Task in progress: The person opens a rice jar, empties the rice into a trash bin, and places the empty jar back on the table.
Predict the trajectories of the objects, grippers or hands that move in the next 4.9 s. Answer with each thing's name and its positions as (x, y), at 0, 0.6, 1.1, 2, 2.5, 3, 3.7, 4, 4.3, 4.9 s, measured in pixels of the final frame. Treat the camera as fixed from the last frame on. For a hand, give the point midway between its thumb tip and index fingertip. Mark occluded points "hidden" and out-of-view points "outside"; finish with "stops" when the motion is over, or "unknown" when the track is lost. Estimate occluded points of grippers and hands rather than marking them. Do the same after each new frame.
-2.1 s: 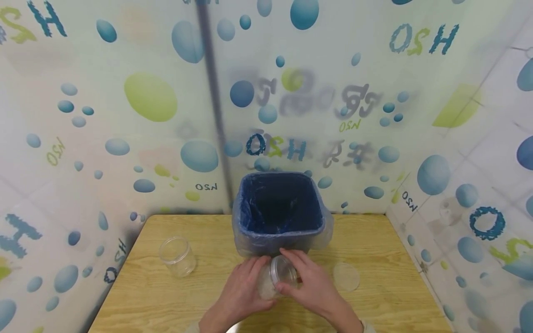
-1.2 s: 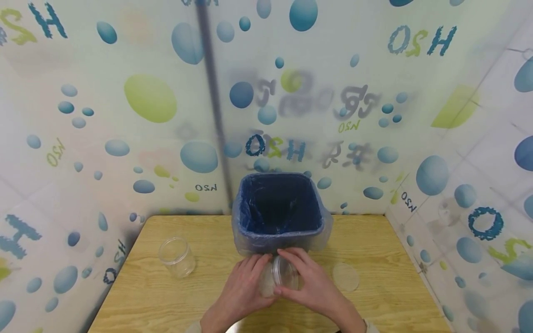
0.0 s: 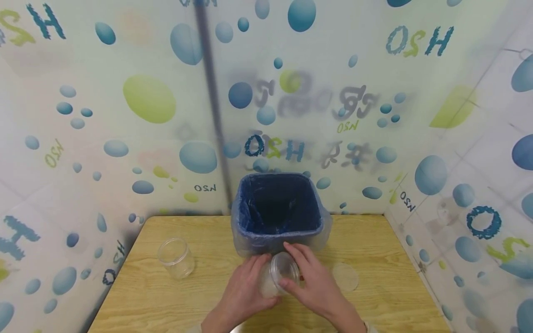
right hand: (277, 262) (272, 266) (272, 277) (273, 263) (272, 269) (274, 275) (275, 264) (274, 268) (275, 273) (275, 263)

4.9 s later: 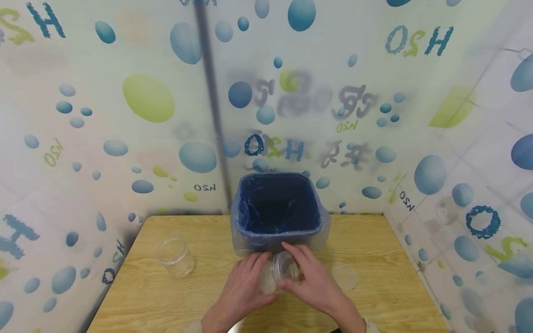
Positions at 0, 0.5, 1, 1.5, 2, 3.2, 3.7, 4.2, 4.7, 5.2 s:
clear round jar lid: (286, 269) (285, 269) (284, 271) (286, 268) (286, 270) (311, 259) (343, 254) (357, 255) (366, 262) (371, 272)
right hand: (274, 262) (272, 266) (272, 273) (273, 260) (271, 264) (301, 257) (334, 248) (347, 248) (357, 256) (362, 265)

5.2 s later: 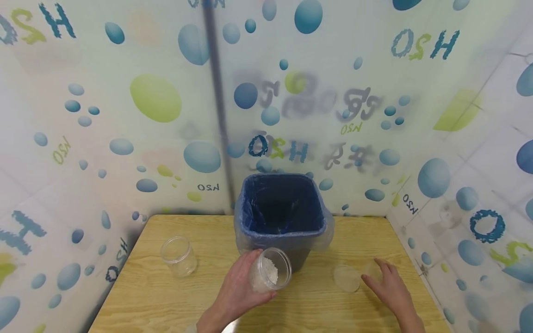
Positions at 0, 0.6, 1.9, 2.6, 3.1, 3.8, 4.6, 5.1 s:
clear plastic rice jar: (270, 271) (270, 272) (271, 271) (269, 270) (267, 268) (266, 269) (259, 265) (239, 259)
clear round jar lid: (374, 274) (380, 282) (380, 283) hidden hidden (382, 286) stops
left hand: (264, 274) (264, 274) (265, 274) (263, 273) (261, 272) (260, 271) (253, 268) (234, 262)
right hand: (365, 267) (367, 276) (366, 276) (363, 255) (348, 238) (320, 214) (316, 211) (314, 212)

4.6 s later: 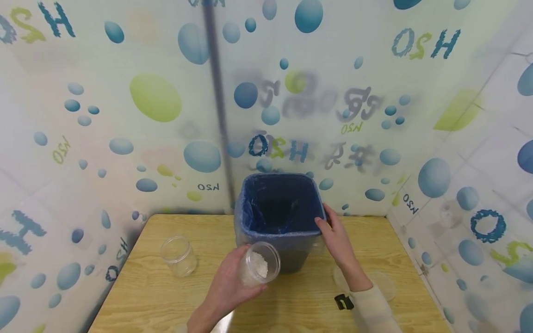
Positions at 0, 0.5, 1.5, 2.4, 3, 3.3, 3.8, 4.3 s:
clear plastic rice jar: (259, 265) (239, 259) (219, 222) (238, 206) (244, 203) (245, 202) stops
left hand: (253, 268) (234, 262) (213, 224) (230, 207) (237, 204) (238, 204) stops

